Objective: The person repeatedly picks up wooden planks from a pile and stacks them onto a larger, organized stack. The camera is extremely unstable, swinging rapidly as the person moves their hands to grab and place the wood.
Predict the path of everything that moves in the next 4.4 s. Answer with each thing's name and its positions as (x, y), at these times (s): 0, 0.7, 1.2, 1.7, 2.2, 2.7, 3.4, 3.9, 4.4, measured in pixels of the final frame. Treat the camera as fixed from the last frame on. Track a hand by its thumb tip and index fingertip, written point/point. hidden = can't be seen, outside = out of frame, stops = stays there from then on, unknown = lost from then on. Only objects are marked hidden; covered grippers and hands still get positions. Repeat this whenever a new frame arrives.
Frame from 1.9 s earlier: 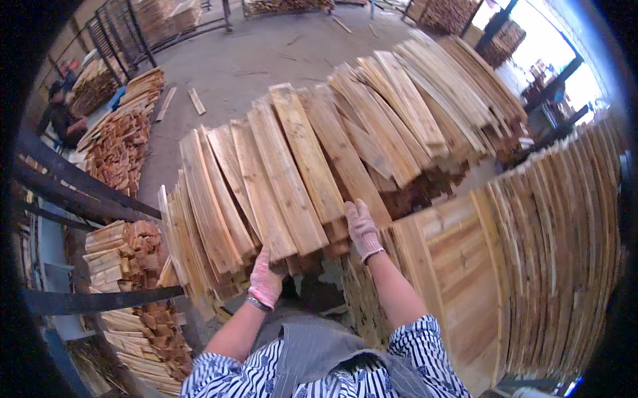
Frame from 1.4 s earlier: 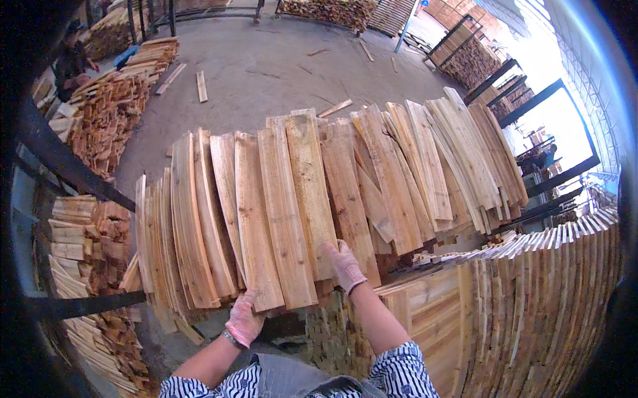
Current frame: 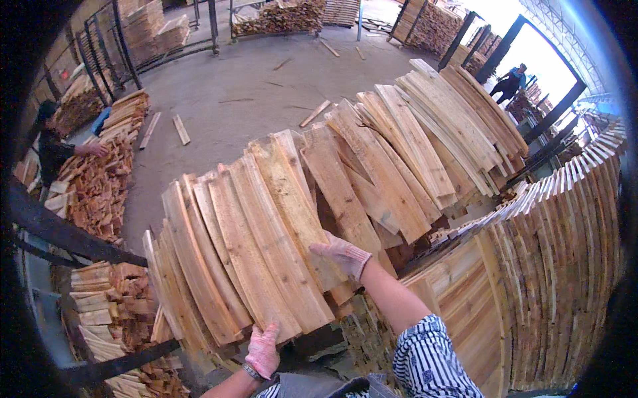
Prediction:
bunch of wide wooden planks: (273, 239) (297, 299) (306, 318) (455, 324) (472, 344) (457, 313) (457, 295) (448, 277) (450, 286)
left hand: (277, 347)/(279, 323) (269, 337)/(275, 328) (246, 349)/(252, 339) (416, 306)/(415, 301) (462, 308)/(461, 309) (448, 281)/(445, 246) (440, 266)/(441, 230) (422, 238)/(420, 214) (422, 235)/(420, 217)
right hand: (309, 251)/(308, 237) (334, 319)/(332, 302) (335, 341)/(334, 311) (443, 344)/(449, 328) (455, 372)/(465, 366) (461, 335)/(482, 327) (446, 291)/(454, 295) (435, 275)/(450, 282) (441, 283)/(452, 287)

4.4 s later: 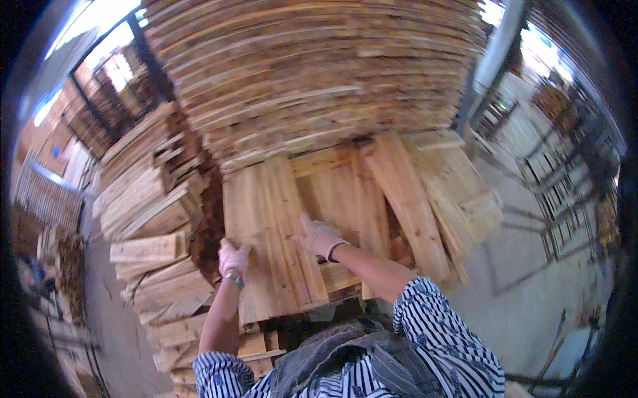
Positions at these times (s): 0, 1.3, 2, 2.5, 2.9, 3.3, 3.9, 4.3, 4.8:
bunch of wide wooden planks: (304, 229) (327, 225) (330, 223) (340, 220) (353, 218) (362, 217) (350, 223) (349, 222) (360, 214)
left hand: (246, 247)/(230, 243) (268, 239)/(241, 234) (270, 241)/(241, 235) (269, 240)/(242, 234) (264, 241)/(238, 236) (259, 240)/(234, 236) (262, 241)/(237, 236) stops
right hand: (298, 240)/(310, 219) (399, 219)/(412, 191) (379, 217)/(385, 200) (423, 203)/(437, 178) (465, 202)/(471, 184) (411, 225)/(420, 194) (421, 198)/(431, 177) (388, 206)/(396, 181) (413, 190)/(422, 174)

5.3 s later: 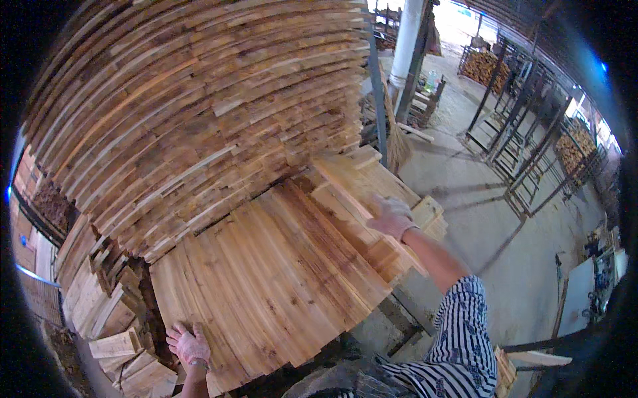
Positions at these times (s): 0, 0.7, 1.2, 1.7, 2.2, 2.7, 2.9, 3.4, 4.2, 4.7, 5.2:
bunch of wide wooden planks: (281, 267) (291, 261) (298, 265) (278, 280) (260, 283) (240, 289) stops
left hand: (195, 328)/(175, 326) (193, 329)/(173, 327) (193, 324)/(172, 322) (196, 322)/(178, 324) (188, 342)/(183, 342) (199, 341)/(192, 345) (193, 337)/(189, 342) outside outside outside outside
right hand: (370, 224)/(375, 199) (359, 219)/(365, 205) (399, 256)/(410, 247) (357, 292)/(380, 275) (298, 355)/(296, 332) (311, 344)/(302, 322) (322, 335)/(310, 313) (322, 387)/(309, 387) outside outside outside

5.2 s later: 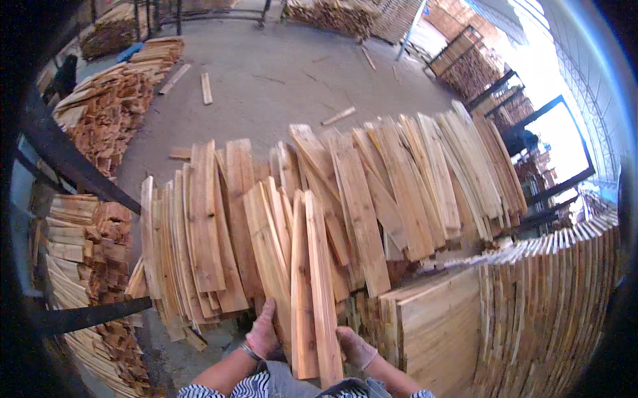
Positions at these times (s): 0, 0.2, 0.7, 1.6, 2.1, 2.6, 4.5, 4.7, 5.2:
bunch of narrow wooden planks: (296, 279) (298, 277) (340, 343) (439, 375) (434, 360) (434, 345) (416, 372) (420, 374) (420, 374)
long tan wooden plank: hidden hidden hidden hidden hidden hidden (431, 381) (467, 384) (492, 335)
yellowish wooden plank: hidden hidden hidden outside outside outside (440, 386) (432, 395) outside
left hand: (273, 298)/(291, 299) (277, 297)/(291, 299) (298, 328)/(298, 319) (428, 346)/(424, 341) (408, 355)/(414, 346) (413, 335)/(416, 333) (412, 361)/(410, 355) (438, 356)/(443, 341) (459, 322)/(488, 307)
right hand: (331, 332)/(319, 333) (331, 303)/(320, 294) (316, 346)/(338, 307) outside outside outside outside/(437, 382) outside/(431, 395) outside

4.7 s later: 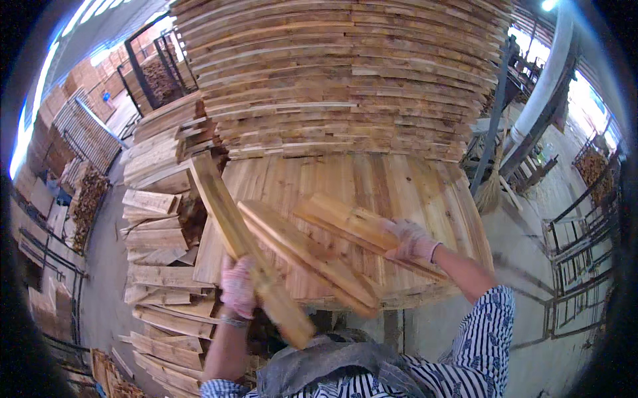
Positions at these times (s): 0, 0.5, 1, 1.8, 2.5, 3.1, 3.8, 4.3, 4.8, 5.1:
bunch of narrow wooden planks: (311, 257) (311, 257) (311, 257) (311, 257) (311, 257) (308, 276) (313, 194) (218, 164) (276, 269) (279, 265)
long tan wooden plank: (244, 254) (279, 161) (284, 169) (288, 172) (284, 163) stops
yellowish wooden plank: (369, 231) (406, 218) (411, 218) (406, 173) (412, 166) stops
golden-brown wooden plank: (354, 237) (362, 233) (362, 233) (362, 233) (356, 232) (423, 242) (427, 289) (407, 224) (399, 245) (404, 250)
left hand: (248, 258)/(244, 243) (282, 186)/(274, 146) (292, 186)/(294, 158) (272, 186)/(279, 160) (286, 185)/(281, 159) (286, 288)/(311, 254) (283, 222)/(280, 181) (217, 231)/(192, 183) (283, 289)/(284, 256) (283, 287)/(286, 254)
right hand: (391, 257)/(384, 222) (429, 241)/(424, 215) (433, 246)/(429, 217) (420, 186)/(407, 164) (357, 245)/(358, 215) (416, 259)/(432, 237) (445, 280)/(452, 285) (424, 262)/(430, 239) (421, 267)/(420, 238) (419, 269)/(417, 240)

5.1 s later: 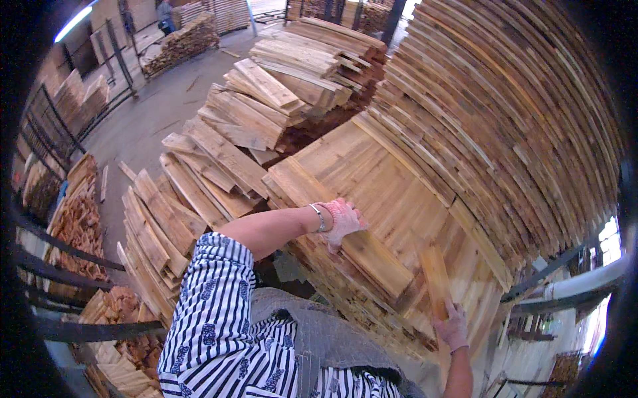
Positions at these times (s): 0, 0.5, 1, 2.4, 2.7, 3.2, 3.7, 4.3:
golden-brown wooden plank: (439, 298) (433, 323) (434, 319) (444, 320) stops
yellow knotted wooden plank: hidden hidden hidden (258, 211) (190, 188) (161, 214) (162, 216) (182, 242)
small bunch of brown planks: (164, 219) (164, 219) (164, 219) (164, 219) (164, 219) (151, 231) (153, 229) (171, 252)
left hand: (335, 250)/(360, 227) (317, 243)/(349, 218) (323, 241)/(344, 202) (240, 232)/(235, 221) (148, 251)/(139, 261) (164, 246)/(156, 260) (172, 251)/(157, 259) (197, 278)/(177, 278)
right hand: (431, 321)/(446, 299) (435, 345)/(443, 320) (428, 326)/(437, 302) (295, 284)/(295, 256) (220, 228)/(220, 212) (178, 237)/(182, 213) (180, 244)/(186, 216) (208, 271)/(212, 245)

